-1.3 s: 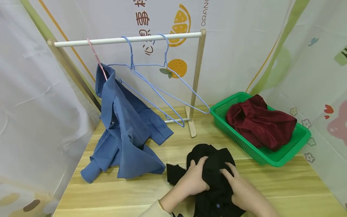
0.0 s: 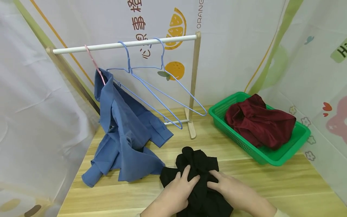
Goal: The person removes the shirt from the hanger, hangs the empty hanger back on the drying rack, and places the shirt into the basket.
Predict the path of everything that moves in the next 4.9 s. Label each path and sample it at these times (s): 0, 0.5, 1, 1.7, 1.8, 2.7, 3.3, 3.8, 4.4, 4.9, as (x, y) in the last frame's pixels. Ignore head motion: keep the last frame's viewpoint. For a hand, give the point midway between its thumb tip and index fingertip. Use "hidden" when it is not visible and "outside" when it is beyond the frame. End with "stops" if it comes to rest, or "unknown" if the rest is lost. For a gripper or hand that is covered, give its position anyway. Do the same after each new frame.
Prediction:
black shirt: (201, 181) (215, 170) (265, 141) (285, 115) (275, 127) (262, 126) stops
left hand: (191, 188) (203, 169) (251, 137) (277, 114) (271, 120) (243, 146) (217, 170) (208, 171) (192, 172) (139, 125)
right hand: (209, 188) (228, 175) (278, 157) (288, 136) (284, 140) (245, 146) (210, 162) (204, 167) (194, 168) (189, 156)

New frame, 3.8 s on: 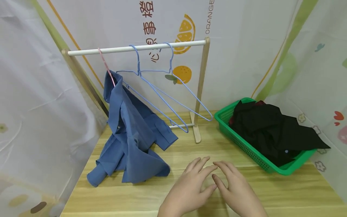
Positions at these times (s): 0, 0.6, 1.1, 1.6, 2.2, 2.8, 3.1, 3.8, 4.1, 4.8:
pink wire hanger: (112, 78) (112, 78) (112, 78) (112, 78) (112, 78) (112, 78) (112, 78) (115, 79) (115, 80) (114, 84)
left hand: (214, 176) (198, 174) (149, 125) (98, 68) (81, 48) (79, 51) (78, 51) stops
right hand: (210, 171) (199, 172) (195, 159) (180, 148) (166, 141) (143, 135) (126, 134) (135, 124) (133, 123) (135, 126)

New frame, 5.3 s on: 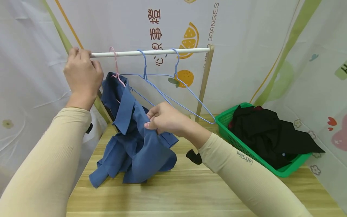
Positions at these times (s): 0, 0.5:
right hand: (143, 124) (152, 123)

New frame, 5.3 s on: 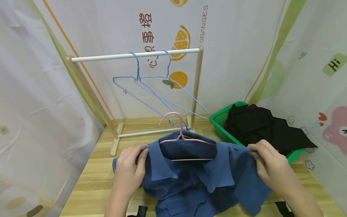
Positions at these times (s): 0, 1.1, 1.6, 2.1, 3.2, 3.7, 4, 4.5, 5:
blue collared shirt: (192, 178) (188, 179) (187, 178) (186, 177) (185, 177) (183, 178) (182, 178) (184, 178) (181, 178)
pink wire hanger: (183, 144) (182, 145) (182, 146) (181, 146) (188, 149) (184, 150) (183, 150) (186, 150) (182, 150)
left hand: (146, 149) (146, 149) (147, 148) (146, 147) (156, 150) (150, 151) (149, 151) (154, 152) (149, 152)
right hand: (248, 151) (235, 152) (220, 152) (218, 150) (210, 156) (214, 157) (216, 160) (211, 158) (209, 158)

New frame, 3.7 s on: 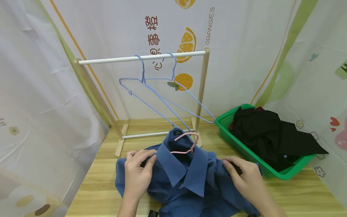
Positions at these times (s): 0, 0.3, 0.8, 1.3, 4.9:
pink wire hanger: (189, 153) (188, 153) (191, 154) (187, 153) (214, 156)
right hand: (220, 162) (222, 164) (217, 162) (215, 162) (237, 167)

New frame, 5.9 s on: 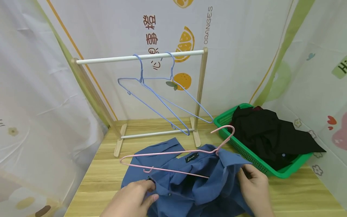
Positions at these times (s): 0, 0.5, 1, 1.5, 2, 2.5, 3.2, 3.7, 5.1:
pink wire hanger: (210, 156) (189, 165) (180, 167) (181, 167) (185, 171) (176, 169) (146, 164) (141, 158) (145, 157)
left hand: (157, 193) (183, 166) (182, 169) (182, 169) (188, 175) (180, 172) (148, 159) (135, 151) (141, 144)
right hand: (233, 168) (219, 170) (210, 170) (198, 163) (187, 173) (195, 176) (208, 179) (211, 182) (184, 197)

